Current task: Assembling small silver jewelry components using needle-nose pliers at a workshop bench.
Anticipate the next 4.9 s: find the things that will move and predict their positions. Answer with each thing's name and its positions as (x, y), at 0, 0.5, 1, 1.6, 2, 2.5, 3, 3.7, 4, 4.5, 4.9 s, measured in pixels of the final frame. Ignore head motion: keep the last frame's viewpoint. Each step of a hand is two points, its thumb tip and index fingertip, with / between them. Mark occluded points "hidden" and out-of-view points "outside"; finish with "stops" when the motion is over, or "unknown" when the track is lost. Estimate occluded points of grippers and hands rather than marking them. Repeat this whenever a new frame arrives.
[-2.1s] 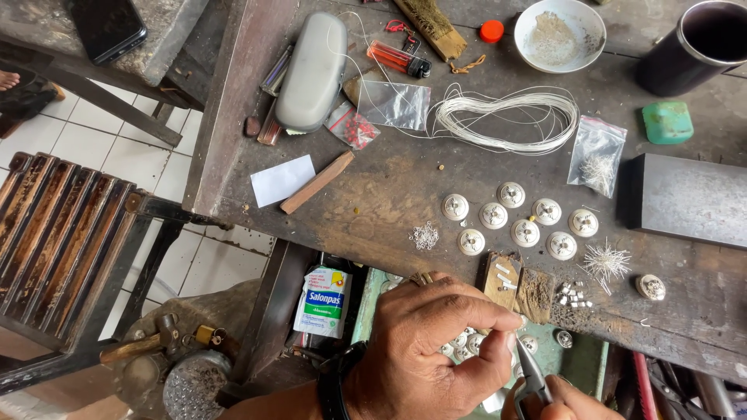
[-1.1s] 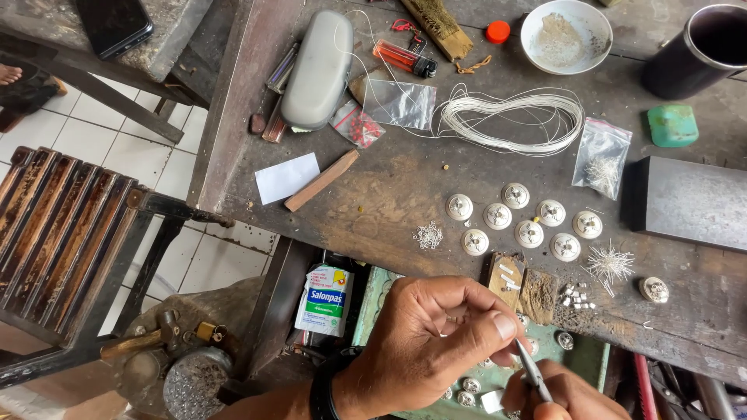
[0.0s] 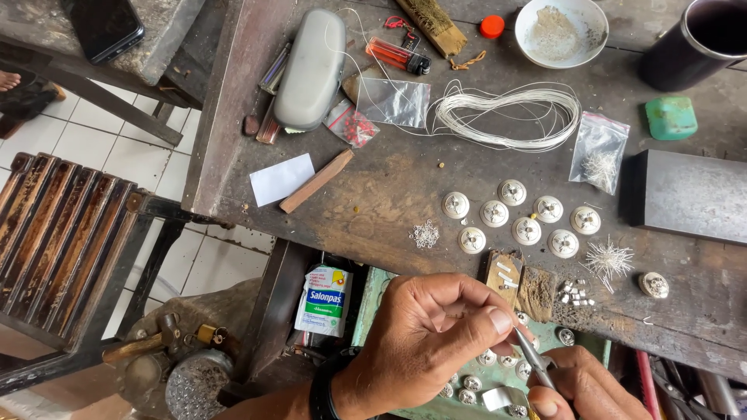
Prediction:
needle-nose pliers: (537, 366) (539, 367) (538, 367) (547, 366) (549, 363) (564, 371) (569, 377) (561, 369) (549, 366) (542, 364) (536, 379)
left hand: (508, 316)/(516, 327) (509, 314)/(518, 328) (510, 314)/(521, 331) (515, 327)/(518, 333) (520, 325)/(521, 326) (538, 343)/(544, 312) (556, 344)/(563, 330) (544, 330)/(543, 313) (526, 312)/(514, 302) (426, 236)/(435, 220) (429, 233)/(433, 217)
right hand: (536, 382)/(531, 402) (541, 378)/(527, 402) (542, 374)/(527, 395) (550, 391)/(526, 407) (553, 385)/(531, 388) (576, 377)/(553, 416) (574, 372)/(555, 408) (554, 372)/(567, 418) (549, 370)/(547, 383) (548, 381)/(547, 404) (543, 398)/(538, 395)

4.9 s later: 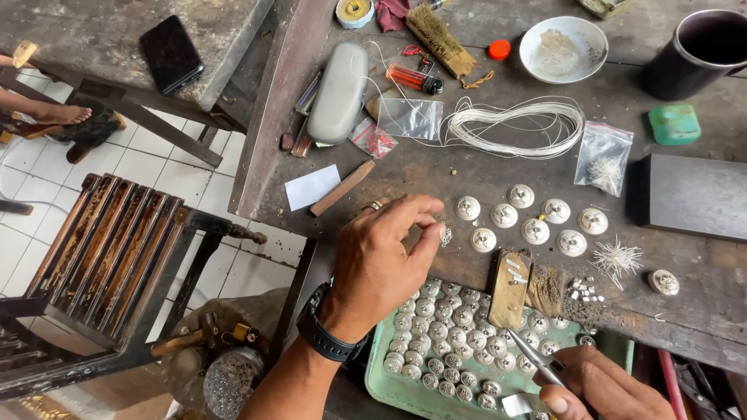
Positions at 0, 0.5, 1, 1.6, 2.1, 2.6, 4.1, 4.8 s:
needle-nose pliers: (542, 365) outside (664, 315) (707, 343) (654, 311) (662, 313) (649, 362) (636, 356)
left hand: (437, 225)/(440, 210) (536, 298)/(538, 286) (582, 328)/(579, 326) (581, 327)/(580, 327) (577, 327)/(577, 329) (578, 328)/(575, 329) (576, 328)/(579, 334) (577, 326)/(579, 334)
right hand: (547, 380)/(545, 382) (702, 349)/(719, 350) (666, 330)/(677, 308) (701, 351)/(725, 355) (691, 315)/(683, 325) (672, 317)/(692, 334) (720, 364)/(723, 393) (700, 365)/(708, 391)

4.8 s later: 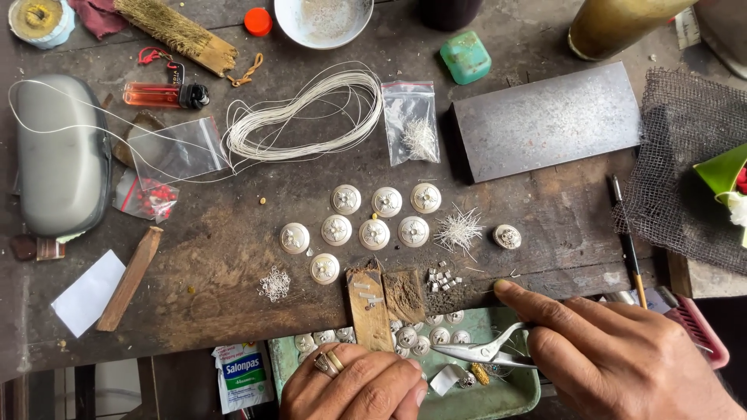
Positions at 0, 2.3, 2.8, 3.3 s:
needle-nose pliers: (488, 352) (583, 309) hidden hidden
right hand: (541, 344)/(557, 361) (553, 317)/(523, 282) outside outside/(443, 390)

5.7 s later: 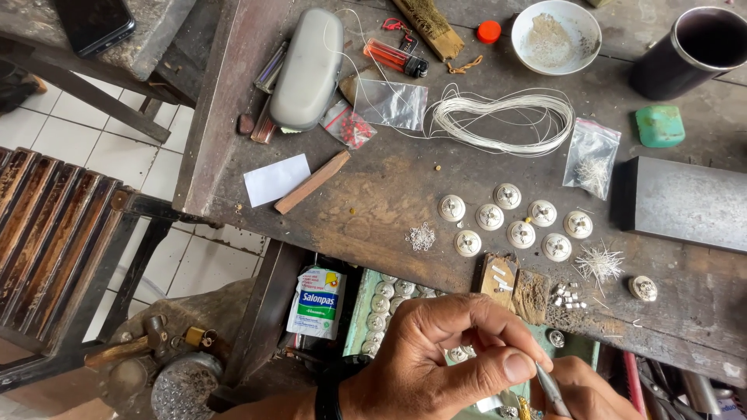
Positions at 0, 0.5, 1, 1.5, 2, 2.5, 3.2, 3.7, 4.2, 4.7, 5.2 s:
needle-nose pliers: (552, 393) (555, 387) (559, 392) (553, 386) (555, 389) (559, 396) (558, 380) (558, 384) (574, 406) (580, 397) (558, 379)
small bent silver wire: hidden hidden hidden hidden hidden hidden hidden hidden (529, 370) (539, 363) (536, 346)
left hand: (526, 359)/(534, 358) (528, 357)/(533, 355) (527, 362)/(530, 357) (524, 359)/(533, 351) (526, 361)/(534, 359) (527, 364)/(534, 355) (531, 356)/(543, 345) (524, 349)/(531, 344) (525, 360)/(551, 363) (532, 365)/(552, 354) (534, 351)/(541, 340)
right hand: (526, 387)/outside (563, 404)/outside (578, 413)/outside (550, 380)/(538, 396) (562, 399)/outside (575, 416)/outside (547, 381)/(554, 393) (560, 397)/outside (589, 416)/outside (575, 396)/outside (549, 382)/outside

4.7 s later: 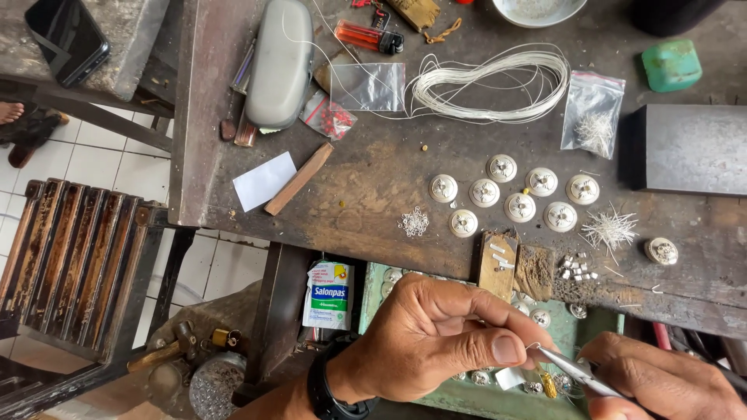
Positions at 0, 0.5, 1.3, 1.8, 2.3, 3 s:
needle-nose pliers: (584, 378) (555, 361) (550, 360) (550, 359) (549, 360) (545, 363)
small bent silver wire: (533, 346) (526, 330) stops
left hand: (518, 352)/(543, 337) (518, 337)/(529, 324) (516, 337)/(523, 324) (516, 341)/(522, 325) (517, 337)/(520, 323) (502, 324)/(522, 326)
right hand: (576, 378)/(594, 419) (543, 367)/(565, 418) (535, 377)/(547, 412) (530, 377)/(547, 419) (528, 375)/(547, 415) (525, 380)/outside

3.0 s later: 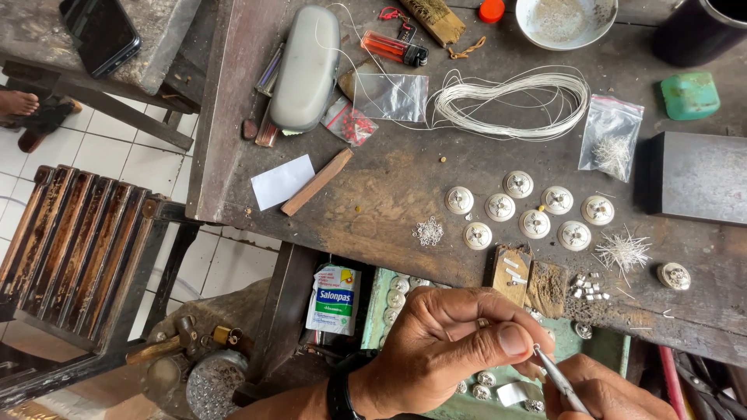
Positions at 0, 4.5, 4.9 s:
needle-nose pliers: (560, 381) (540, 371) (543, 364)
left hand: (523, 340)/(543, 342) (502, 320)/(508, 329) (508, 318)/(518, 321)
right hand: (540, 397)/outside (535, 380)/outside (538, 382)/(526, 396)

